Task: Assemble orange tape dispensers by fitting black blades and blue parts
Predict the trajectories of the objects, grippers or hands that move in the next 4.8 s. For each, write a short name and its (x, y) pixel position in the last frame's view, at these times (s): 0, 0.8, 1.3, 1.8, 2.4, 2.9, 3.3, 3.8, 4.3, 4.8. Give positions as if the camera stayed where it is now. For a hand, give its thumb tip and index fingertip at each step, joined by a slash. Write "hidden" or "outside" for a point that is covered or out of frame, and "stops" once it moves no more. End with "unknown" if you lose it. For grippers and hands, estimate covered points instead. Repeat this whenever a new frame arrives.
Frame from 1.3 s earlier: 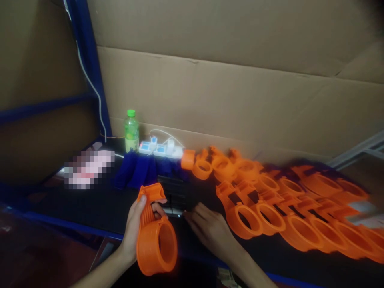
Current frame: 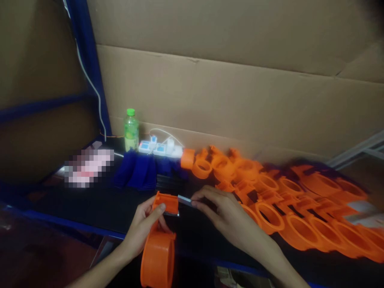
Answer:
serrated metal blade: (185, 200) (169, 197) (160, 192) (160, 192) (158, 192) (162, 193) (158, 191) (156, 193) (155, 194) (149, 191)
black rectangular plate: hidden hidden hidden hidden (172, 194) (160, 199) (158, 197) (158, 199) (155, 200) (151, 196)
small blue plastic cap: hidden hidden hidden hidden hidden hidden hidden hidden (169, 164) (166, 185)
left hand: (166, 203)/(172, 202) (168, 206)/(171, 206) (159, 200)/(164, 201) (161, 199)/(165, 200) (162, 200)/(165, 199) (165, 203)/(165, 201) (159, 199)/(161, 198) (155, 194)/(162, 203) (160, 200)/(164, 204) (153, 193)/(158, 194)
right hand: (195, 200)/(193, 204) (177, 189)/(177, 192) (183, 184)/(180, 181) (183, 185)/(181, 182) (183, 194)/(180, 190) (172, 202)/(166, 198) (172, 174)/(166, 170) (169, 170)/(165, 165) (169, 163)/(168, 164) (173, 183)/(169, 180)

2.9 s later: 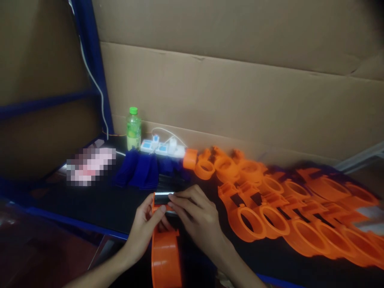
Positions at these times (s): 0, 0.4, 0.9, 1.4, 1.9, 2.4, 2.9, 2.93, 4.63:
orange tape dispenser body: (164, 243) (160, 240) (159, 240) (160, 240) (160, 239) (161, 241) (159, 240) (159, 240) (156, 239)
serrated metal blade: (164, 194) (160, 192) (158, 193) (157, 194) (151, 191) (152, 191) (152, 190) (152, 190) hidden
black rectangular plate: (163, 200) (160, 197) (159, 199) (157, 200) (153, 196) (151, 197) (152, 194) (151, 195) hidden
small blue plastic cap: hidden hidden hidden (171, 164) (168, 185) (162, 201) (162, 200) (162, 200) (153, 195)
left hand: (167, 204)/(167, 201) (161, 199)/(163, 199) (157, 194)/(164, 203) (162, 200)/(165, 205) (155, 194)/(160, 194) (157, 194)/(157, 193) (158, 193)/(156, 192) (158, 194)/(156, 191) (148, 191)/(159, 191)
right hand: (174, 202)/(169, 199) (174, 174)/(169, 170) (171, 170)/(167, 165) (171, 163)/(170, 164) (176, 184)/(171, 180) (167, 209)/(159, 198) (177, 208)/(163, 198) (177, 208)/(163, 197) (162, 206)/(153, 199)

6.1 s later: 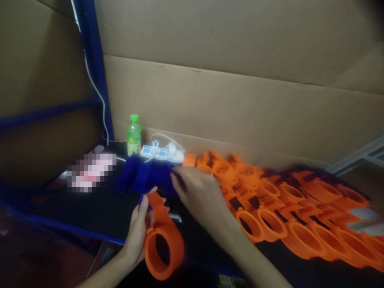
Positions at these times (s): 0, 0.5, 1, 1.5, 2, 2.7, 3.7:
orange tape dispenser body: (163, 237) (161, 249) (162, 244) (164, 246) (168, 247) (165, 254) (168, 250)
small blue plastic cap: (142, 201) (144, 203) (147, 205) (149, 207) (151, 220) (152, 255) (155, 246)
blue plastic cover: (162, 178) (162, 218) (171, 218) (173, 221) (175, 230) (182, 260) (182, 250)
left hand: (147, 195)/(154, 188) (147, 198)/(156, 188) (148, 198)/(157, 189) (154, 201)/(158, 190) (164, 221)/(162, 189) (166, 268)/(170, 202) (170, 261)/(166, 197)
right hand: (172, 176)/(170, 175) (159, 237)/(165, 212) (166, 222)/(168, 205) (168, 222)/(170, 207) (176, 219)/(174, 210) (179, 228)/(178, 230) (180, 220)/(172, 218)

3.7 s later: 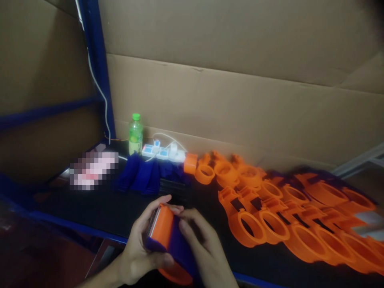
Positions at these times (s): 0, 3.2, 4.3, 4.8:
orange tape dispenser body: (268, 189) (273, 183) (163, 224) (161, 227)
left hand: (170, 260)/(167, 196) (175, 236)/(187, 225) (148, 197)/(163, 200) unknown
right hand: (181, 220)/(173, 217) (274, 180)/(270, 180) (195, 226)/(185, 213) (184, 226)/(174, 216)

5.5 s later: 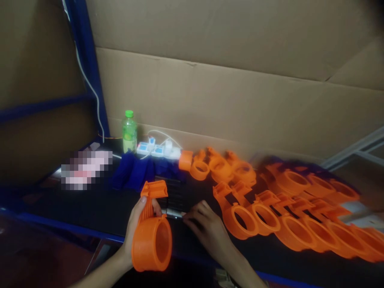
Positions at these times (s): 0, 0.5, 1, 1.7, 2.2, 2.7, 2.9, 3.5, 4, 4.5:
orange tape dispenser body: (152, 228) (155, 233) (160, 243) (163, 245) (165, 246) (165, 246) (165, 247) (169, 250) (168, 248) (164, 244)
serrated metal blade: (178, 214) (195, 214) (198, 207) (197, 211) (197, 211) (196, 212) (196, 212) (184, 206) (181, 204) (172, 197)
left hand: (146, 194)/(157, 208) (155, 198)/(163, 202) (167, 205)/(173, 194) (170, 208)/(174, 195) (172, 210)/(176, 196) (174, 213)/(176, 197) (173, 213)/(176, 198) (176, 218)/(177, 200) (174, 216)/(176, 199) (167, 207)/(170, 196)
right hand: (186, 217)/(185, 219) (202, 218)/(203, 220) (204, 210)/(205, 216) (202, 213)/(202, 215) (205, 211)/(203, 217) (203, 209)/(202, 216) (201, 209)/(201, 214) (190, 205)/(189, 207) (184, 189)/(182, 193) (181, 193)/(177, 187)

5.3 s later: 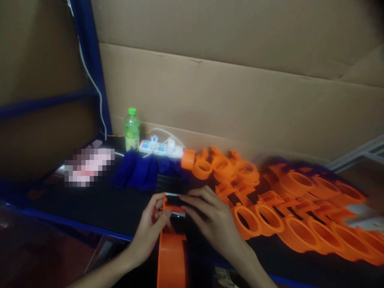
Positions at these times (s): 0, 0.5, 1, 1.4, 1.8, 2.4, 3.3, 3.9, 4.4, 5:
orange tape dispenser body: (172, 242) (169, 242) (162, 240) stops
serrated metal blade: (172, 194) (170, 195) (166, 193) stops
black rectangular plate: (174, 201) (170, 201) (166, 198) stops
small blue plastic cap: hidden hidden hidden hidden hidden (189, 179) (192, 182) (195, 183) stops
left hand: (171, 206)/(171, 195) (169, 206)/(170, 197) (163, 201)/(166, 196) stops
right hand: (187, 205)/(180, 198) (182, 206)/(175, 197) (194, 179)/(188, 177) (189, 181)/(184, 174) (189, 181)/(186, 176) (190, 180)/(186, 177) (191, 184)/(189, 176) (191, 180)/(188, 177) (193, 184)/(192, 180) (194, 183)/(193, 180)

